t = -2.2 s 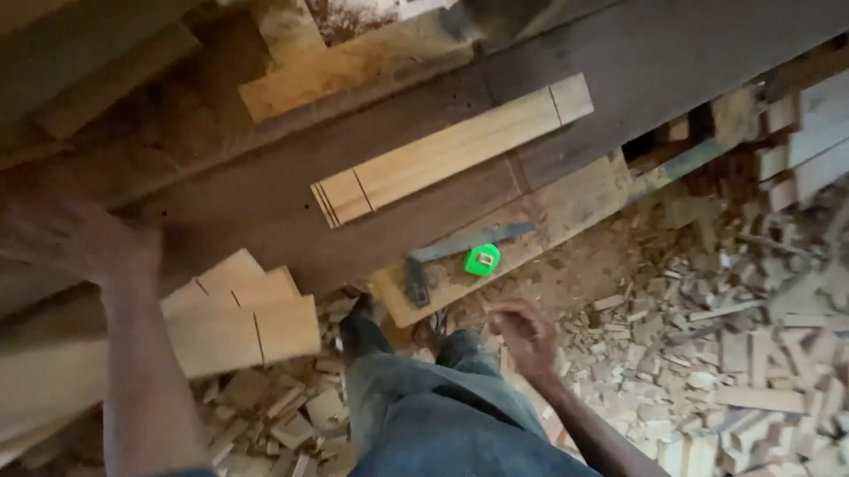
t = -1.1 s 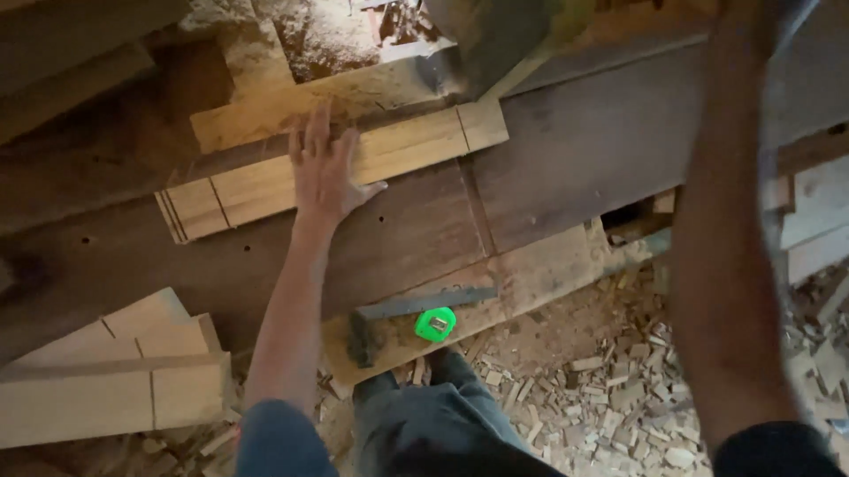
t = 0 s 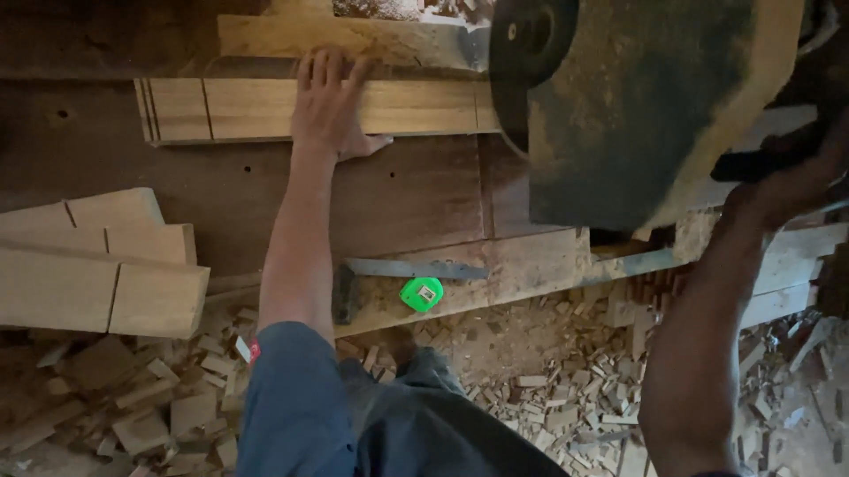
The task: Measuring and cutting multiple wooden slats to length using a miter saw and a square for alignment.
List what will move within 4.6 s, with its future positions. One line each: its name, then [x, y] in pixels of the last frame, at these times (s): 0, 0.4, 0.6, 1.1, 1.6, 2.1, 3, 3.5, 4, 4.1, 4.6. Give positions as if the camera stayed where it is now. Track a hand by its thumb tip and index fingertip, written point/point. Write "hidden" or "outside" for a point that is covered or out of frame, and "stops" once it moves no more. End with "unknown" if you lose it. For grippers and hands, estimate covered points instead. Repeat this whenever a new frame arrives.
notched wooden slat: [329, 110] [327, 110] [326, 111] [322, 109] [330, 106] [326, 105] [311, 109] stops
circular saw head with guard: [637, 93] [639, 123] [637, 110] [617, 13] [617, 45] [620, 104] [627, 25] [627, 90] [630, 45] [623, 25] [636, 43]
left hand: [387, 142]/[370, 57] [387, 145]/[367, 62] [386, 147]/[365, 64] [389, 147]/[375, 76] [348, 117]/[366, 78] [390, 140]/[377, 80] [360, 138]/[353, 81] [372, 144]/[350, 77] [372, 147]/[352, 75] [372, 144]/[349, 79] [369, 141]/[343, 80]
right hand: [843, 117]/[807, 136] outside outside outside [843, 53]/outside [843, 170]/outside outside [845, 164]/outside [844, 87]/outside [847, 47]/[848, 44] [847, 61]/outside

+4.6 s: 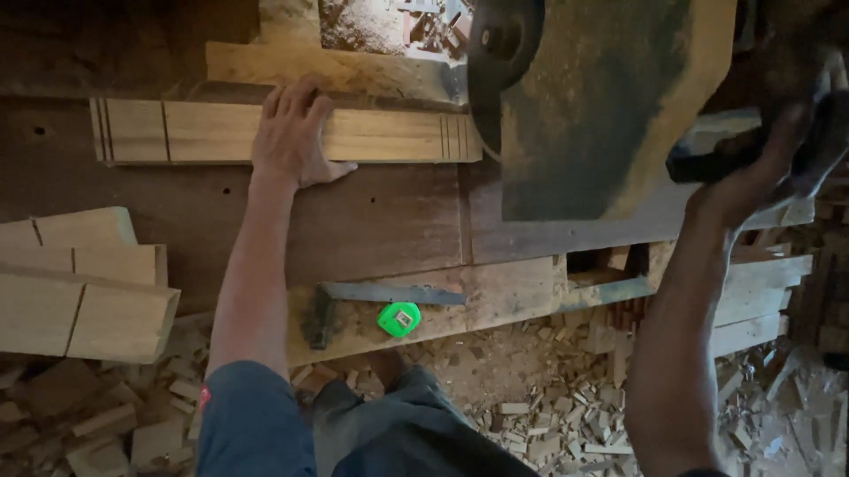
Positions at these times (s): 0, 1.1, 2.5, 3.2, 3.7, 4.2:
notched wooden slat: [292, 134] [288, 125] [313, 130] [313, 177] [315, 138] [315, 128]
circular saw head with guard: [604, 93] [605, 64] [615, 101] outside [601, 34] [622, 117]
left hand: [353, 169]/[329, 109] [356, 165]/[335, 105] [353, 142]/[351, 104] [377, 186]/[381, 155] [360, 146]/[370, 93] [345, 127]/[361, 80]
right hand: [792, 115]/[832, 109] [800, 65]/[802, 61] [792, 196]/[828, 184] outside [790, 38]/[767, 83] [796, 195]/[821, 192]

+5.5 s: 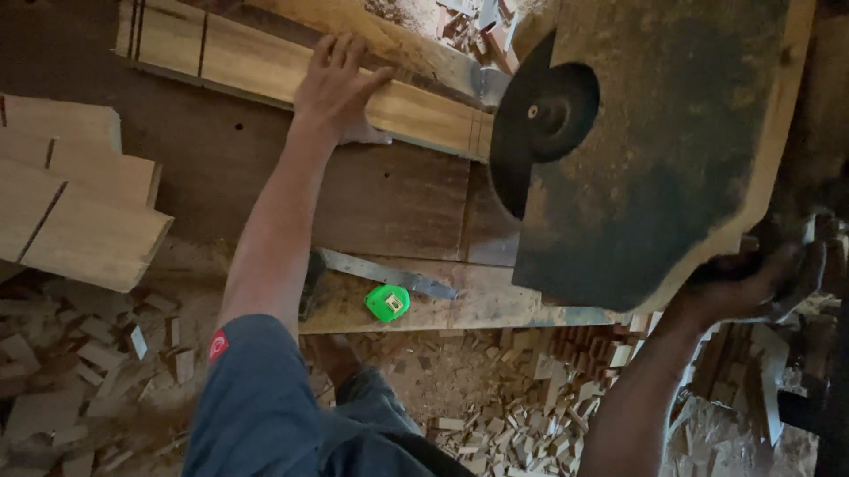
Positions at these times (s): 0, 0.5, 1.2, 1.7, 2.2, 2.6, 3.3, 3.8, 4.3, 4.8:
notched wooden slat: [325, 85] [320, 83] [324, 82] [326, 83] [326, 81] [310, 78] [304, 77] [312, 86] [376, 141] [591, 233]
circular saw head with guard: [650, 146] [646, 103] [646, 113] [653, 168] [651, 85] [655, 84] [658, 149] [655, 52] [656, 18] [597, 47]
left hand: [351, 102]/[388, 68] [358, 114]/[385, 67] [338, 114]/[389, 70] [389, 136]/[387, 71] [353, 99]/[393, 68] [336, 115]/[371, 67] [372, 133]/[369, 56] [360, 125]/[362, 61] [423, 151]/[423, 125] [281, 336]/[300, 289]
right hand: [794, 250]/[820, 244] [802, 180]/[821, 178] [810, 167]/[810, 167] [797, 268]/[820, 256] [810, 144]/[799, 164] [809, 149]/[821, 149] [793, 261]/[816, 250] [793, 130]/[793, 125] [821, 51]/[805, 63] [663, 178]/[671, 175]

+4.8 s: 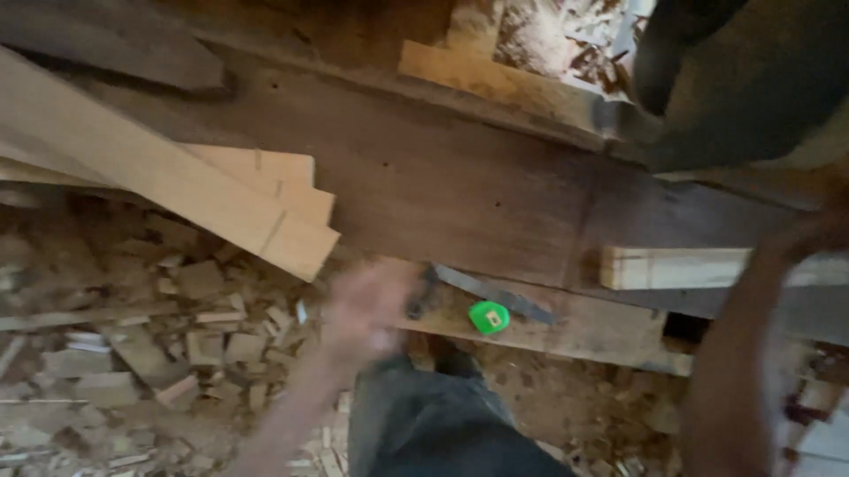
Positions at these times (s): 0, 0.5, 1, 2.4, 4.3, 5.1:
notched wooden slat: [139, 162] [148, 150] [445, 178] [482, 130] [474, 115] [480, 129]
circular saw head with guard: [743, 77] [743, 77] [743, 77] hidden hidden [783, 231]
left hand: [398, 318]/[415, 285] [180, 197]/[216, 149] [478, 214]/[497, 170] [514, 170]/[530, 100] [529, 167]/[539, 94] [523, 174]/[539, 93]
right hand: [842, 218]/outside [683, 261]/[701, 262] [620, 308]/[627, 301] unknown

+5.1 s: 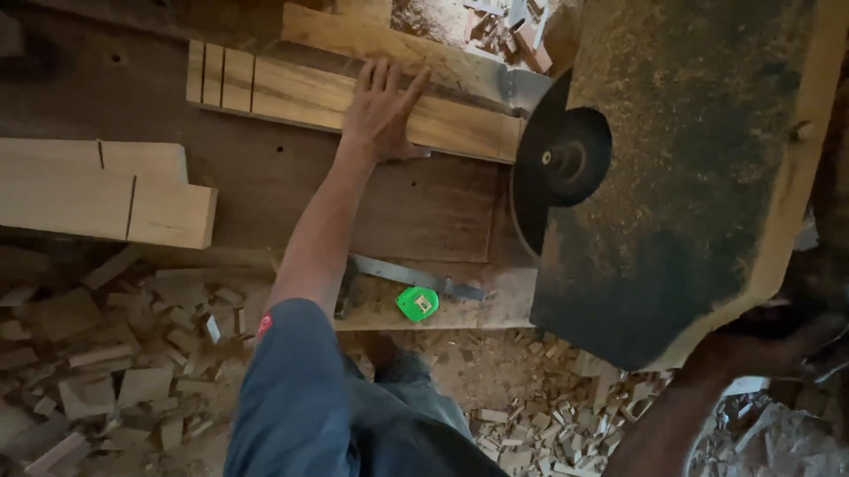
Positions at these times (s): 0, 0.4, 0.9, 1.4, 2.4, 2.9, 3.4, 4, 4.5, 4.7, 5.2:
notched wooden slat: [371, 109] [363, 113] [368, 157] [471, 52] [385, 120] [382, 108] [382, 108] [384, 105] [375, 109] [373, 113] [376, 180]
circular saw head with guard: [677, 186] [673, 122] [649, 16] outside hidden hidden [667, 125] [724, 92] [676, 91] [648, 84] [630, 66]
left hand: [427, 155]/[429, 66] [399, 142]/[417, 82] [412, 196]/[426, 144] [483, 114]/[416, 50] [419, 165]/[430, 100] [415, 152]/[417, 83] [424, 149]/[419, 84] [424, 147]/[419, 80] [423, 153]/[427, 76] [421, 149]/[415, 87] [416, 207]/[429, 162]
right hand: [832, 319]/[843, 309] [844, 223]/[828, 229] [836, 155]/[825, 146] [569, 232]/[551, 214] unknown

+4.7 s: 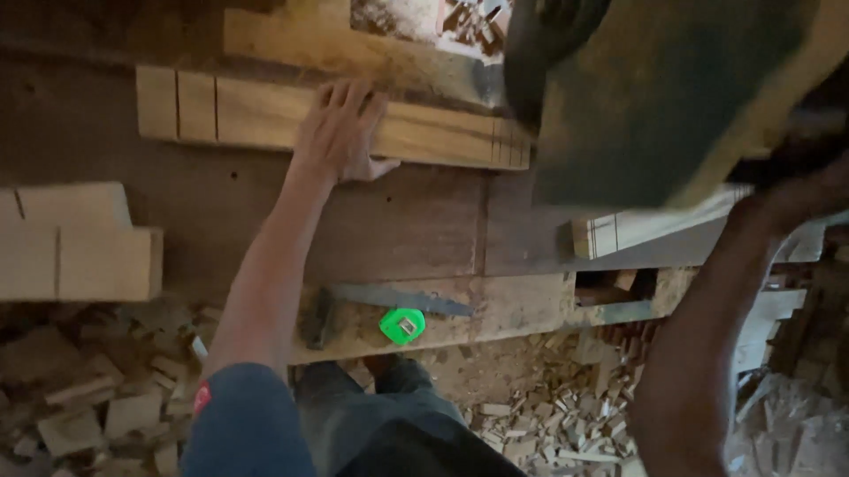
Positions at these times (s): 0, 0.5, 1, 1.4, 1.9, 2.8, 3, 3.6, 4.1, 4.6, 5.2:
notched wooden slat: [338, 125] [347, 202] [330, 118] [334, 116] [338, 121] [316, 114] [319, 116] [320, 119] [324, 127] [409, 242] [441, 419]
circular saw head with guard: [650, 90] [625, 59] [661, 93] [673, 141] [675, 164] [674, 108] [683, 124] [685, 174] [673, 98] [688, 136] hidden
left hand: [396, 161]/[383, 92] [395, 225]/[404, 178] [389, 161]/[390, 67] [391, 165]/[390, 73] [397, 167]/[393, 69] [381, 162]/[370, 79] [382, 166]/[375, 73] [379, 163]/[374, 70] [381, 166]/[367, 99] [436, 258]/[457, 227] [521, 427]/[475, 396]
right hand: [847, 132]/[820, 124] outside/[841, 32] outside/[846, 113] outside outside outside outside outside outside/[828, 126] [812, 221]/[782, 195] [501, 391]/[481, 365]

